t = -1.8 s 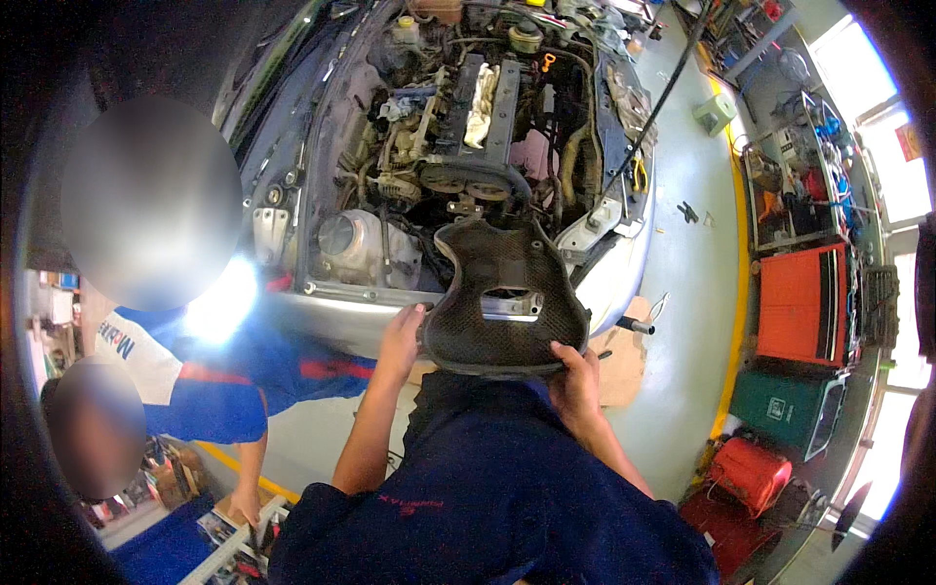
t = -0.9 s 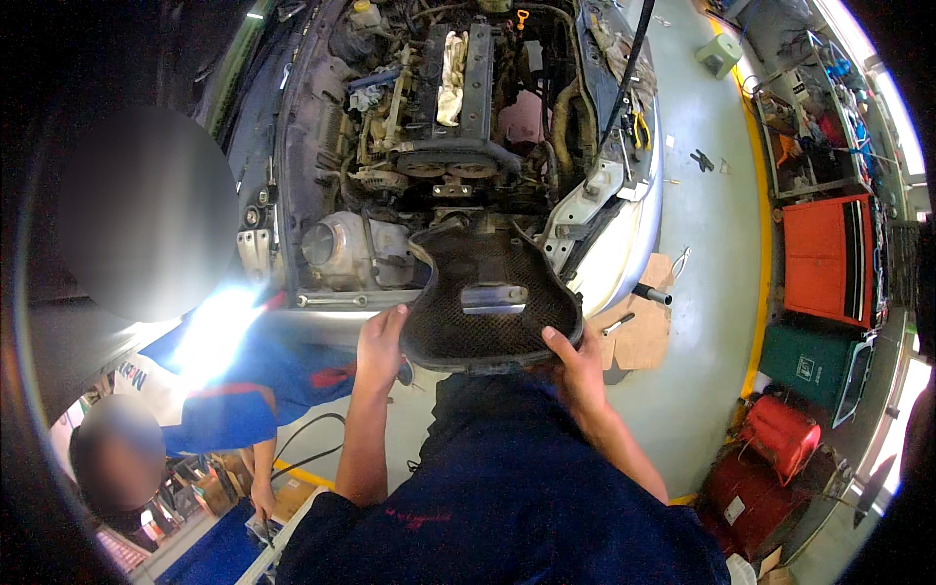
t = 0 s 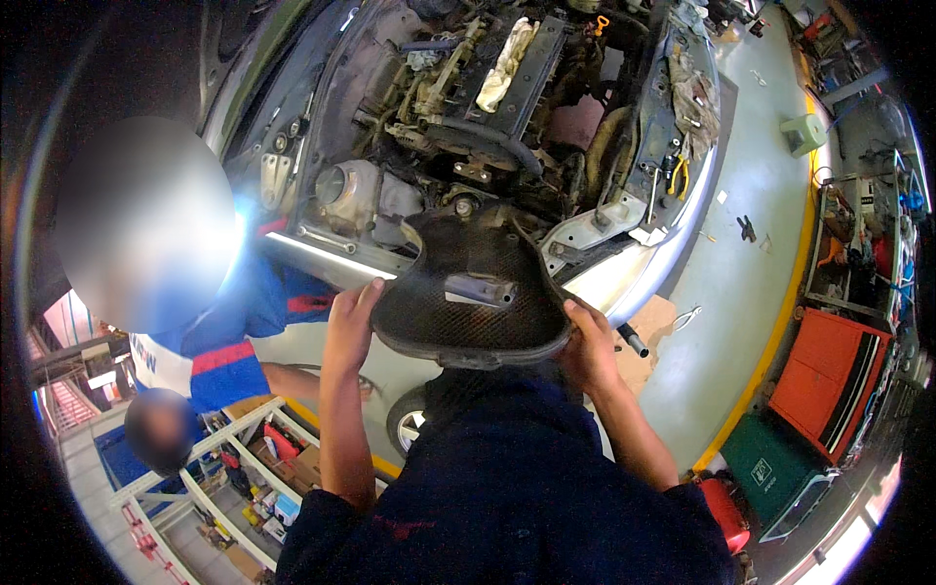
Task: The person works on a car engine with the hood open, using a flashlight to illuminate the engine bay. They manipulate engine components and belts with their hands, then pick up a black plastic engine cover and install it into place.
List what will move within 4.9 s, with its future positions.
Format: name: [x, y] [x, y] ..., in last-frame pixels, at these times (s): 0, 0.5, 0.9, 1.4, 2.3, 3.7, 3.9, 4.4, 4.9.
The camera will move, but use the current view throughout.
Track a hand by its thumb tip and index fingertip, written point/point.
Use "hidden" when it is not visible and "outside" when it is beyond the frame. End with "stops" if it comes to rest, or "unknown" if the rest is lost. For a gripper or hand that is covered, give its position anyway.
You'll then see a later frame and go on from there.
black plastic timing belt cover: [474, 290] [456, 242] [452, 221] [462, 213] [470, 203] [469, 194] stops
left hand: [378, 282]/[388, 290] [366, 212]/[375, 237] [382, 186]/[384, 204] [398, 173]/[395, 193] [413, 145]/[418, 173] [414, 155]/[425, 170] stops
right hand: [570, 300]/[554, 303] [556, 251]/[541, 266] [542, 244]/[531, 249] [545, 241]/[537, 245] [538, 211]/[531, 218] [536, 199]/[532, 211] [537, 200]/[532, 211] [540, 197]/[533, 208] [533, 192]/[526, 204]

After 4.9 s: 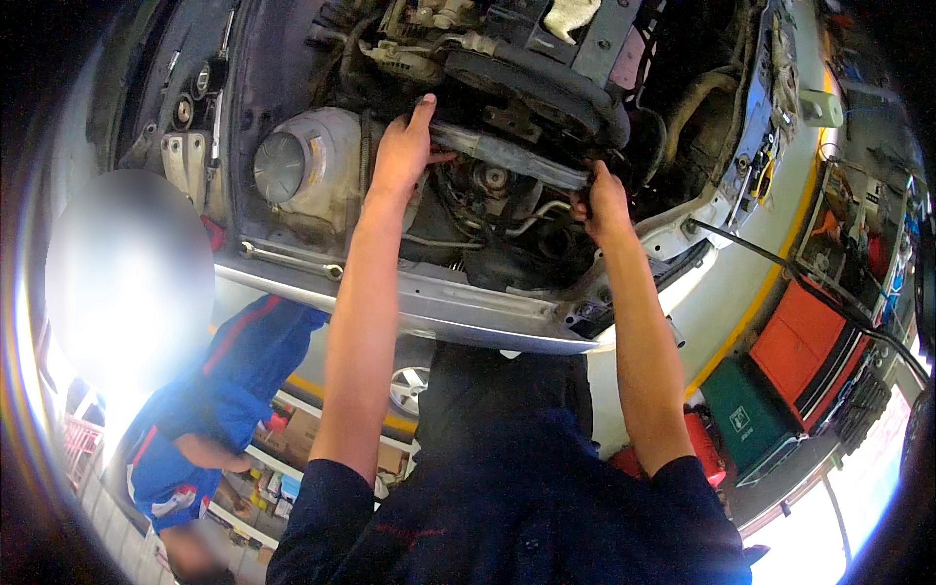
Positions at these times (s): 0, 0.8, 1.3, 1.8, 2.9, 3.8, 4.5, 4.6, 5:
black plastic timing belt cover: [510, 154] [506, 153] [505, 159] [514, 179] [539, 396] [503, 375] [509, 370] stops
left hand: [429, 94]/[433, 118] [423, 98]/[428, 123] [422, 100]/[428, 123] [417, 103]/[413, 130] [418, 463]/[411, 421] [425, 430]/[416, 395] [434, 425]/[423, 388] [433, 423]/[422, 388] [429, 416]/[418, 382]
right hand: [595, 161]/[582, 175] [589, 161]/[580, 192] [593, 171]/[578, 201] [612, 199]/[590, 229] [683, 303]/[660, 302] [572, 307]/[582, 270] [600, 361]/[595, 342] [601, 360]/[597, 341] [597, 370]/[595, 355]

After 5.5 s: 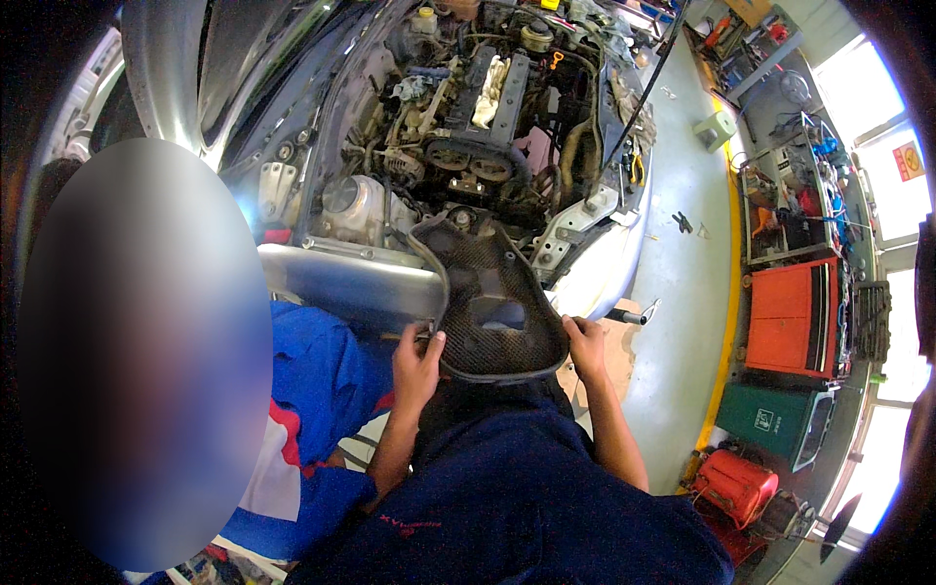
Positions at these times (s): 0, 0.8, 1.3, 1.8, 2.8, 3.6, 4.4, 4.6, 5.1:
black plastic timing belt cover: [494, 303] [493, 303] [494, 306] [493, 304] [492, 307] [503, 300] [536, 262] [528, 241] [506, 228]
left hand: [438, 337]/[430, 329] [437, 332]/[428, 331] [441, 330]/[432, 329] [438, 325]/[429, 322] [435, 337]/[428, 325] [436, 320]/[430, 316] [472, 281]/[473, 293] [460, 248]/[458, 263] [443, 223]/[442, 234]
right hand: [565, 318]/[561, 328] [563, 321]/[559, 327] [561, 324]/[550, 321] [561, 337]/[551, 323] [556, 342]/[548, 328] [569, 301]/[559, 319] [595, 245]/[589, 268] [590, 234]/[587, 260] [575, 224]/[571, 245]

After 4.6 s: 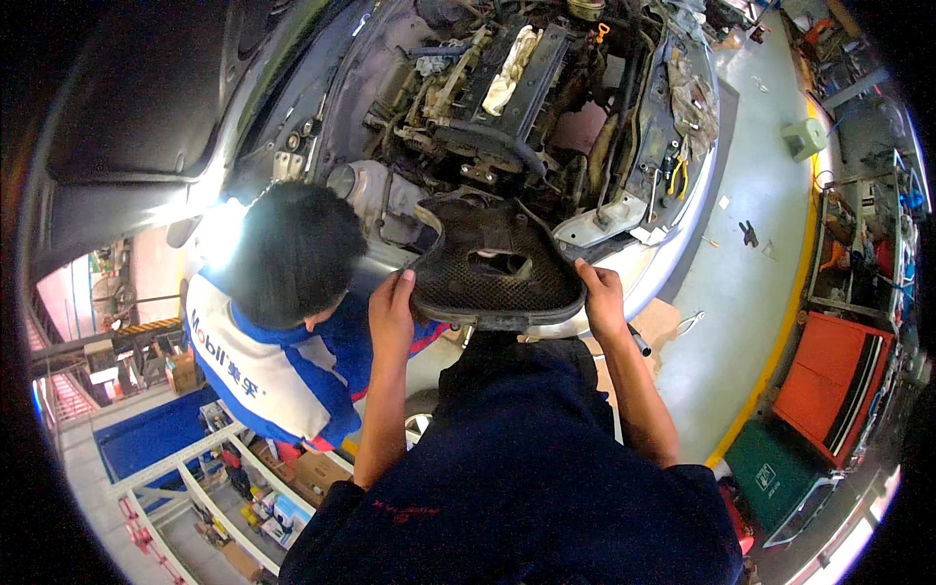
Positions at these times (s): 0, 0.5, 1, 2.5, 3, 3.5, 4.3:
black plastic timing belt cover: [494, 263] [481, 242] [470, 256] [476, 207] [477, 205] [481, 202] [490, 201]
left hand: [406, 271]/[413, 278] [399, 240]/[408, 245] [387, 251]/[393, 252] [406, 194]/[408, 198] [405, 187]/[407, 191] [411, 167]/[420, 179] [430, 159]/[434, 183]
right hand: [580, 261]/[573, 287] [571, 243]/[564, 264] [570, 247]/[565, 258] [573, 206]/[578, 218] [572, 204]/[580, 216] [569, 239]/[562, 215] [550, 206]/[552, 215]

